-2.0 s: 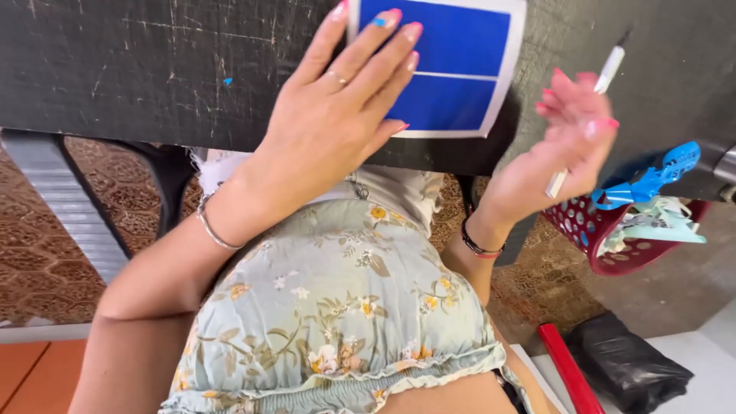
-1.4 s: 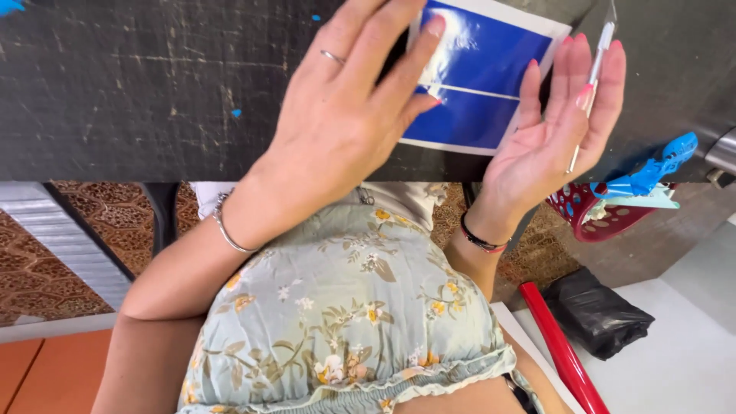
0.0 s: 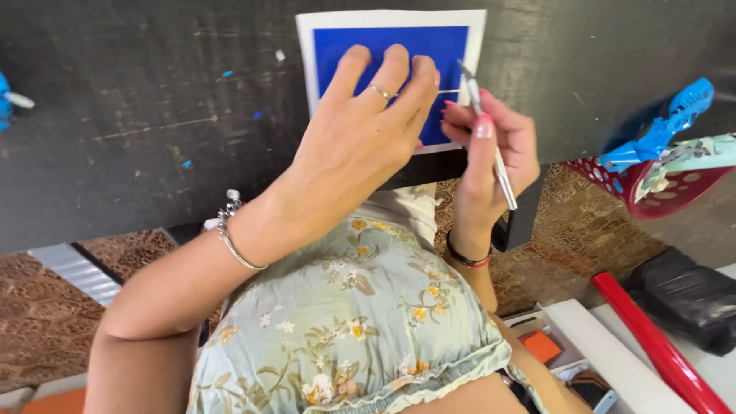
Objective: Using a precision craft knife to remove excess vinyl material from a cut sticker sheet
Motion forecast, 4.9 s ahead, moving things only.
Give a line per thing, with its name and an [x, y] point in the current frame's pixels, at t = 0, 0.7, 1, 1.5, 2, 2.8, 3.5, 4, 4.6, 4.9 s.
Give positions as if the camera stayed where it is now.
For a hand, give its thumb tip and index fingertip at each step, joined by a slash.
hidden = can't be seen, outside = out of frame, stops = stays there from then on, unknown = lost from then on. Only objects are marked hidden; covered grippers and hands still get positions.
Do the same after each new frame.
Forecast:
silver craft knife: [488, 136] [509, 146] [498, 143] [501, 145] [506, 146] [526, 116] [517, 119] [538, 94] [546, 125] [524, 119]
left hand: [422, 106]/[423, 67] [434, 107]/[444, 65] [434, 109]/[448, 68] [436, 107]/[451, 68] [452, 103]/[471, 76] [439, 113]/[451, 73] [448, 108]/[482, 85] [442, 108]/[454, 65] [431, 101]/[493, 94] [456, 115]/[465, 89]
right hand: [485, 120]/[483, 99] [486, 119]/[490, 126] [471, 119]/[481, 122] [476, 118]/[484, 125] [480, 118]/[488, 123] [499, 84]/[504, 91] [488, 89]/[495, 94] [524, 49]/[499, 44] [536, 103]/[527, 92] [489, 97]/[504, 95]

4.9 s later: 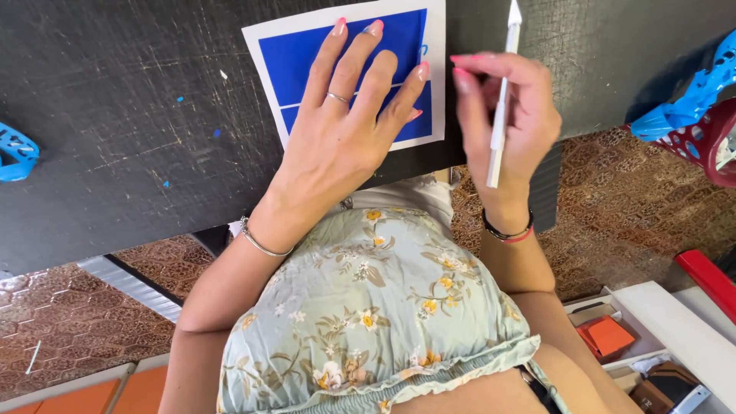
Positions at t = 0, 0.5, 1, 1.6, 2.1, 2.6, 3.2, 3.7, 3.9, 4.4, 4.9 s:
silver craft knife: [504, 90] [475, 71] [565, 78] outside outside outside outside outside outside outside [514, 97]
right hand: [462, 69]/[475, 65] [423, 49]/[455, 38] [518, 45]/[551, 47] outside outside unknown

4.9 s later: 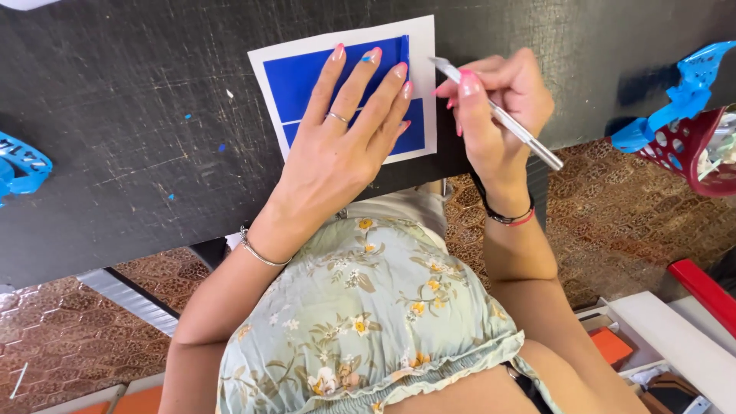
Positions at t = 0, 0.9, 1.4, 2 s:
silver craft knife: [497, 113] [482, 125] [490, 84] [461, 66]
left hand: [411, 116]/[409, 88] [413, 106]/[410, 86] [414, 114]/[400, 85] [406, 114]/[400, 68]
right hand: [468, 72]/[477, 91] [446, 90]/[462, 103] [463, 50]/[451, 46] [420, 51]/[454, 54]

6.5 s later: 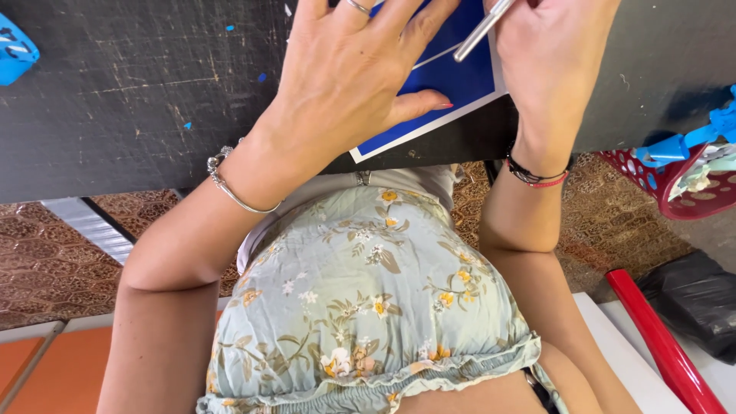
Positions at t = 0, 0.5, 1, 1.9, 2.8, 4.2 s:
silver craft knife: hidden hidden hidden [524, 84] [483, 98] [481, 87]
blue vinyl sticker sheet with white border: [408, 52] [408, 52] [408, 52] [460, 69] [486, 53] [486, 53]
left hand: [444, 106]/outside [442, 101]/outside [450, 103]/outside [409, 87]/outside outside outside

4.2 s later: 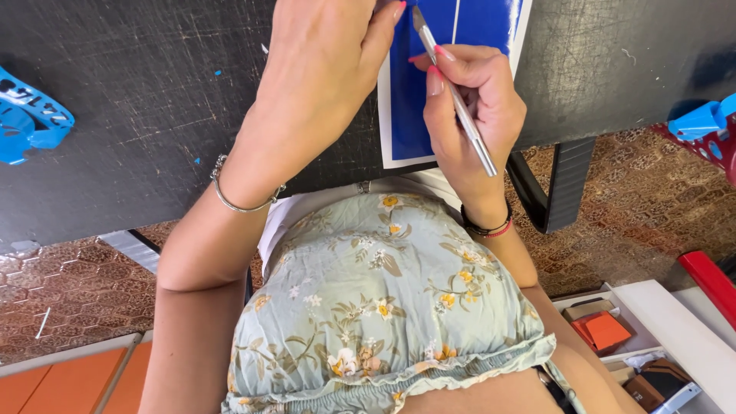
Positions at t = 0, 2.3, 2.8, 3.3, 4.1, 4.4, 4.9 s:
silver craft knife: [454, 94] [477, 82] [474, 85] [498, 97] [484, 109] [494, 102] [439, 79]
blue vinyl sticker sheet with white border: [451, 63] hidden hidden hidden [402, 70] [387, 76] [383, 75]
right hand: [436, 71]/[440, 68] [455, 50]/[457, 60] [453, 54]/[456, 67] [485, 65]/[489, 53] [465, 112]/[480, 63] [465, 70]/[467, 55] [403, 53]/[416, 56]

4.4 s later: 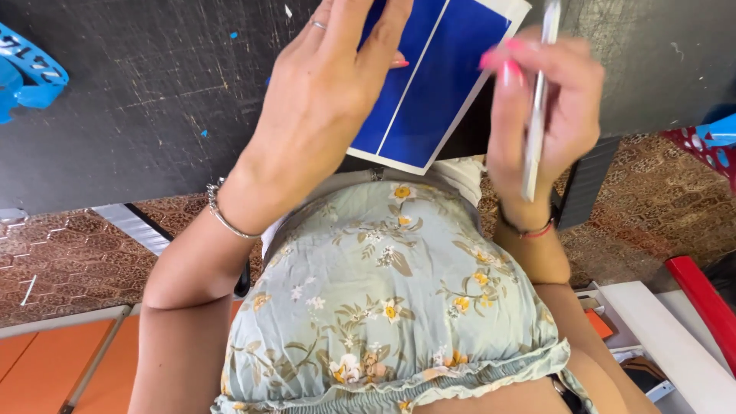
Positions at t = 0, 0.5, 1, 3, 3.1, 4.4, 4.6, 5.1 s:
silver craft knife: [539, 99] [480, 70] [486, 67] [492, 124] [501, 115] [467, 89] stops
blue vinyl sticker sheet with white border: [421, 62] [418, 61] [418, 62] hidden [450, 68] [443, 47] [443, 44] [442, 39]
left hand: [384, 33]/outside [395, 34]/outside outside/[380, 7] unknown
right hand: [512, 62]/[515, 46] [443, 38]/[458, 43] [439, 39]/[466, 36] [485, 98]/[465, 52] [487, 89]/[456, 59] [442, 58]/[451, 70] [443, 58]/[453, 72] [439, 60]/[453, 76]

